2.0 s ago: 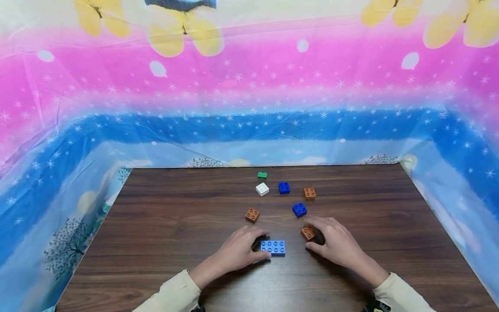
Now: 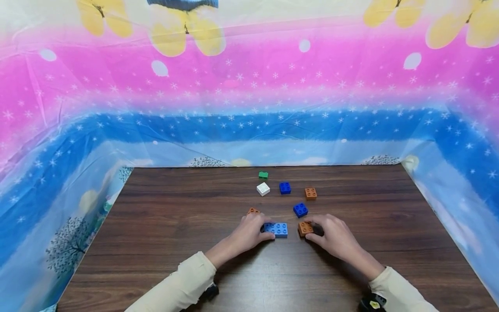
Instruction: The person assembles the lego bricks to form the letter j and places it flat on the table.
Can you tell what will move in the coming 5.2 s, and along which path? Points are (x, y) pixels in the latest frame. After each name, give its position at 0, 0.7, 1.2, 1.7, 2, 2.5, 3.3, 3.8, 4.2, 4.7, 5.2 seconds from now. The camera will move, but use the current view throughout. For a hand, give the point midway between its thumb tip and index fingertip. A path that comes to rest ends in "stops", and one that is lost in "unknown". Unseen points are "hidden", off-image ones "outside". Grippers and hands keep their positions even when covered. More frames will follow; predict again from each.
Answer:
orange square lego brick: (306, 229) (294, 226) (290, 227) stops
left hand: (270, 225) (270, 225) (270, 225) (270, 225) (270, 225) (270, 225) (271, 224) (270, 225) (266, 219) (255, 213) (253, 212)
right hand: (297, 225) (285, 222) (281, 222) (280, 223) (279, 223) (279, 224) (276, 224) stops

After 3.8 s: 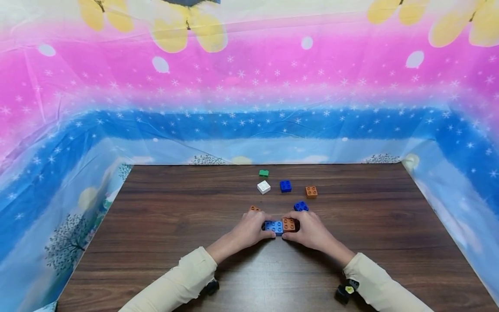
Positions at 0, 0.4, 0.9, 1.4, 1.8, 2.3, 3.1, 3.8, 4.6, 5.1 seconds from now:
orange square lego brick: (253, 209) (253, 209) (253, 209) (253, 212) (253, 213) (256, 214) (261, 222) stops
left hand: (271, 223) (267, 218) (256, 211) (253, 210) (252, 210) (254, 212) (260, 221) stops

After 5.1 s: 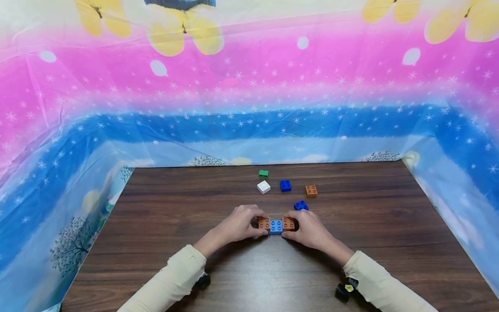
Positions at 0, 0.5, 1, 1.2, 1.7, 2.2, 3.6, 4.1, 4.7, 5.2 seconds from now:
left hand: (263, 221) (263, 223) (263, 223) (265, 222) (274, 223) (277, 223) stops
right hand: (275, 223) (276, 222) (276, 223) (276, 223) (276, 222) (281, 221) (293, 205) stops

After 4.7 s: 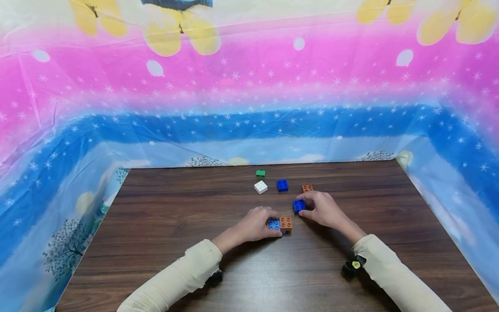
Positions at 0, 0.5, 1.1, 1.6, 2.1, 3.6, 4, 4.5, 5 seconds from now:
dark blue square lego brick: (299, 205) (296, 204) (291, 210) (289, 216) (287, 219) stops
right hand: (291, 203) (288, 202) (283, 208) (281, 215) (280, 217) stops

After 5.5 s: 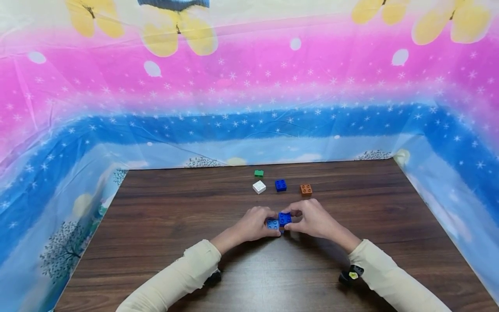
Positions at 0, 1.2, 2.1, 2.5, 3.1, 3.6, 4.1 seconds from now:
right hand: (277, 217) (277, 218) (279, 208) (285, 194) (297, 187) stops

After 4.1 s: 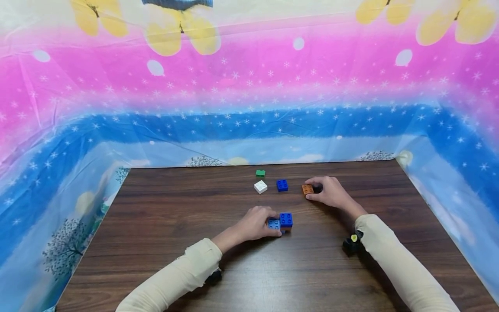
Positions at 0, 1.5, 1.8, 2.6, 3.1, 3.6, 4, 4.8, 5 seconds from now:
orange square lego brick: (308, 189) (298, 196) (294, 203) (288, 214) stops
right hand: (298, 188) (288, 195) (284, 202) (280, 212) (278, 214) (278, 214) (279, 215) (278, 208) (281, 200)

